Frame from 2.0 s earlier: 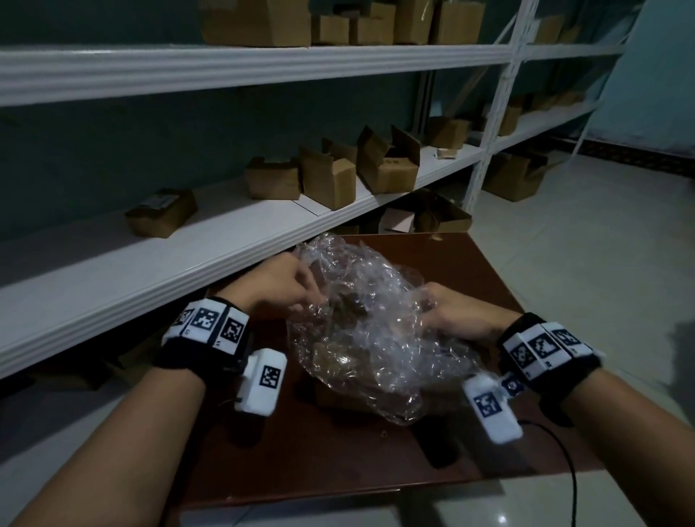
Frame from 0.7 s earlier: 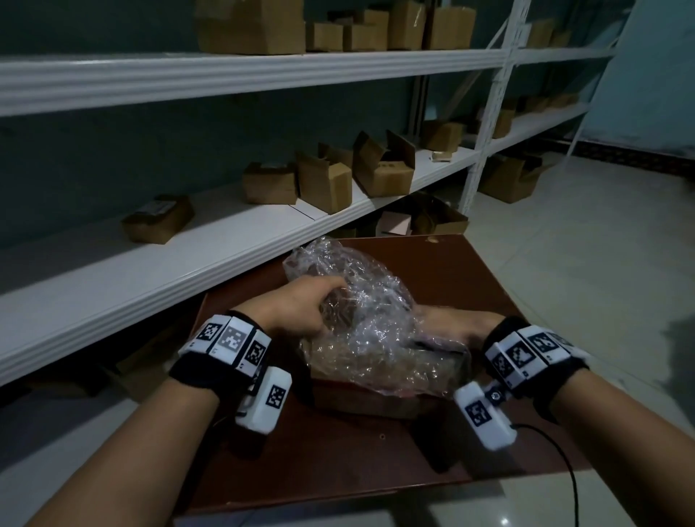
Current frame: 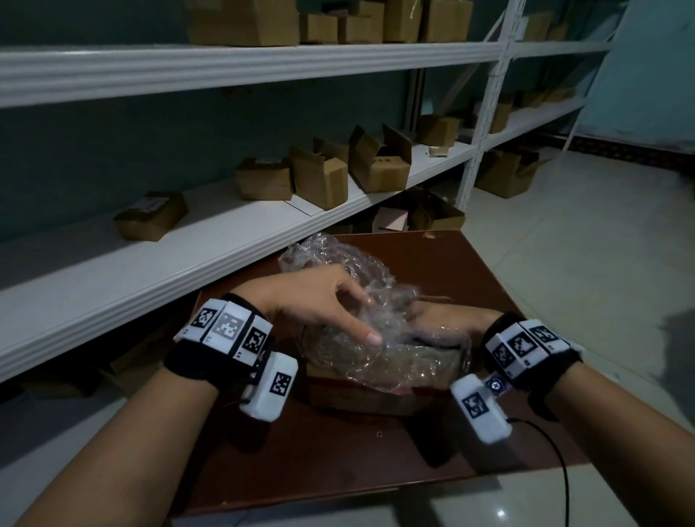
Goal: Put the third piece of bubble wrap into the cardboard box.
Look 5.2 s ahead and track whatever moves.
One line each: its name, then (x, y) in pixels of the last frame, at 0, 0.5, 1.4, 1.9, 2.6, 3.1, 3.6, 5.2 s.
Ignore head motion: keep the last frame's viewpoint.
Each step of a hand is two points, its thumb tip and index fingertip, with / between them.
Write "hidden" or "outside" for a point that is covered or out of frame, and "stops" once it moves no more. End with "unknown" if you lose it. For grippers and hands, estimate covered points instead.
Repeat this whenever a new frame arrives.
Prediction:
clear bubble wrap piece: (380, 342) (379, 333) (382, 321) (383, 333) (386, 335) (375, 336) (383, 339) (371, 344)
left hand: (378, 335)/(375, 327) (373, 312)/(347, 326) (364, 328)/(362, 316) (349, 349)/(361, 330) (351, 344)/(366, 322) (348, 345)/(360, 327) (357, 353)/(368, 327) (352, 332)/(353, 333)
right hand: (381, 337)/(388, 346) (389, 325)/(387, 339) (402, 330)/(404, 333) (416, 360)/(387, 338) (378, 299)/(384, 270) (391, 350)/(395, 329) (396, 320)/(405, 322) (415, 344)/(400, 346)

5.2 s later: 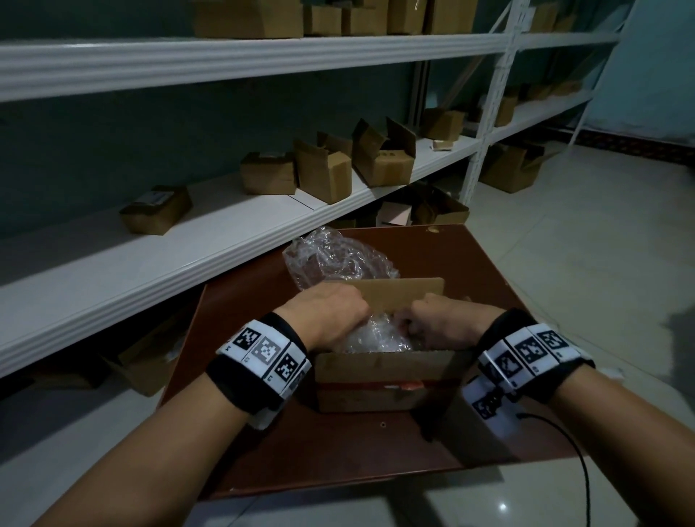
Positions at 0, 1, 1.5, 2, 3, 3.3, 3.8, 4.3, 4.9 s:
clear bubble wrap piece: (375, 336) (378, 333) (381, 333) (387, 336) (393, 337) (391, 338) (387, 339) (390, 340) (387, 344)
left hand: (356, 325)/(357, 325) (342, 345)/(335, 343) (377, 333)/(346, 345) (368, 341)/(394, 320) (383, 338)/(349, 343) (374, 350)/(356, 346) (370, 348)/(351, 340) (374, 347)/(355, 336) (383, 356)/(353, 342)
right hand: (418, 336)/(403, 338) (416, 339)/(400, 343) (410, 336)/(399, 344) (414, 334)/(421, 321) (403, 328)/(401, 319) (404, 341)/(419, 325) (413, 343)/(420, 339) (409, 331)/(414, 328) (411, 339)/(406, 337)

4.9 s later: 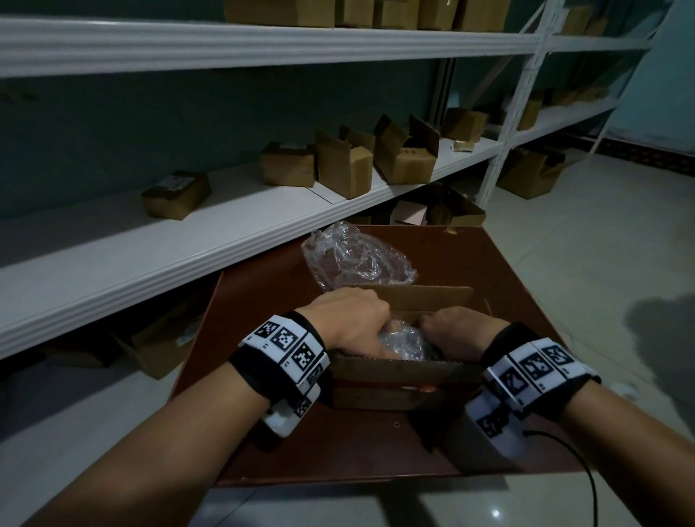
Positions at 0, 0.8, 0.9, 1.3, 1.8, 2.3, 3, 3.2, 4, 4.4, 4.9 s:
left hand: (402, 354)/(371, 338) (397, 355)/(416, 329) (390, 350)/(413, 332) (393, 354)/(416, 325) (394, 349)/(411, 324) (389, 348)/(408, 325) (405, 349)/(414, 317) (409, 336)/(399, 320) (384, 351)/(388, 343) (393, 342)/(390, 343) (385, 341)/(388, 335)
right hand: (429, 340)/(423, 337) (438, 343)/(426, 329) (441, 335)/(430, 332) (430, 343)/(427, 338) (424, 340)/(427, 338) (433, 332)/(437, 327) (418, 347)/(426, 352) (417, 347)/(428, 351) (414, 349)/(397, 338) (415, 342)/(403, 343) (418, 345)/(401, 346)

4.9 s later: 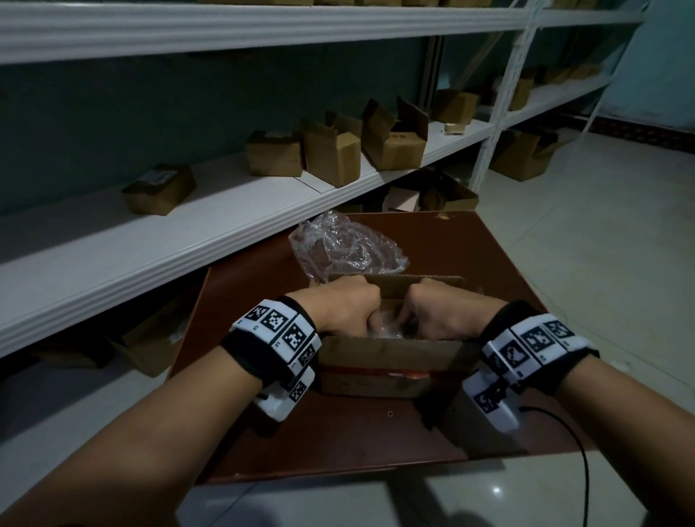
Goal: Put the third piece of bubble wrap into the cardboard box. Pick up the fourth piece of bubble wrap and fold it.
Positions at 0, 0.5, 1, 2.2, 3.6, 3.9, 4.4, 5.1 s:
clear bubble wrap piece: (387, 326) (387, 328) (389, 328) (368, 323) (378, 318) (378, 318) hidden hidden
clear bubble wrap piece: (344, 248) (344, 248) (344, 248) (364, 243) (361, 155) (414, 206) (401, 261) (407, 262)
left hand: (377, 330)/(380, 324) (371, 337)/(371, 333) (375, 332)/(371, 336) (371, 263)/(359, 269) (299, 175)/(271, 151) (369, 238)/(349, 188) (378, 297)/(387, 257) (385, 311)/(388, 309)
right hand: (410, 332)/(393, 335) (395, 338)/(404, 337) (394, 327)/(394, 325) (403, 330)/(393, 327) (427, 237)/(414, 248) (450, 230)/(419, 219) (413, 293)/(402, 265) (416, 274)/(425, 300)

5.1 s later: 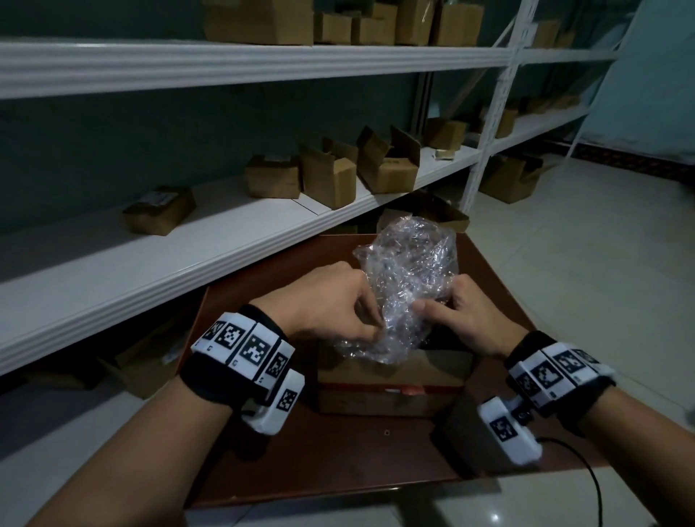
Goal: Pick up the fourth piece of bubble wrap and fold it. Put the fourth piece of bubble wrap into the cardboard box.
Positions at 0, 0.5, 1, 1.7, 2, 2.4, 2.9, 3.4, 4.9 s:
clear bubble wrap piece: (402, 285) (403, 276) (402, 292) (400, 295) (398, 296) (402, 297) (413, 305) (408, 336) (386, 346)
left hand: (381, 332)/(383, 330) (393, 342)/(384, 317) (365, 354)/(351, 332) (362, 345)/(345, 340) (385, 279)/(359, 265) (389, 305)/(392, 262) (397, 331)/(396, 299) (382, 355)/(399, 340) (371, 352)/(375, 343)
right hand: (410, 296)/(419, 321) (409, 296)/(420, 319) (411, 347)/(416, 341) (416, 342)/(405, 341) (415, 346)/(408, 333) (415, 347)/(407, 332) (416, 323)/(404, 308) (414, 326)/(399, 304) (407, 348)/(401, 349)

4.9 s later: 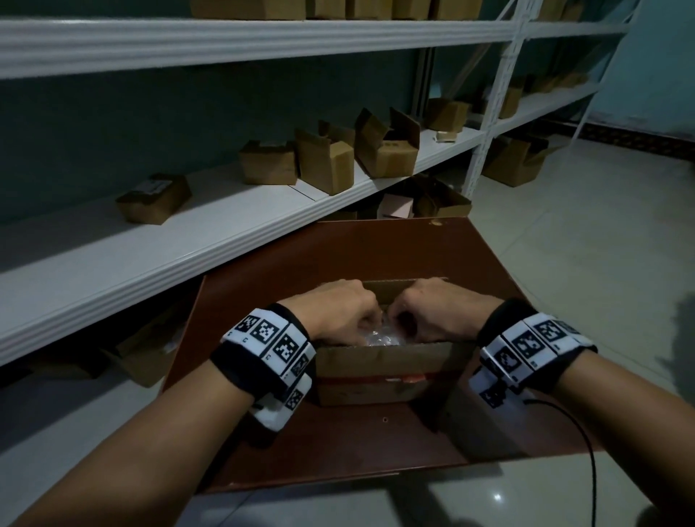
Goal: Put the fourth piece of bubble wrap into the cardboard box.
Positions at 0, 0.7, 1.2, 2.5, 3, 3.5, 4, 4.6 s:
left hand: (369, 339)/(372, 330) (342, 328)/(346, 336) (355, 321)/(353, 327) (353, 339)/(356, 321) (359, 326)/(373, 330) (363, 338)/(370, 337) (378, 338)/(370, 329) (383, 340)/(379, 328)
right hand: (405, 334)/(399, 335) (410, 337)/(400, 335) (412, 336)/(403, 337) (414, 333)/(407, 339) (408, 331)/(405, 329) (403, 343)/(390, 338) (400, 333)/(386, 326) (400, 335)/(412, 332)

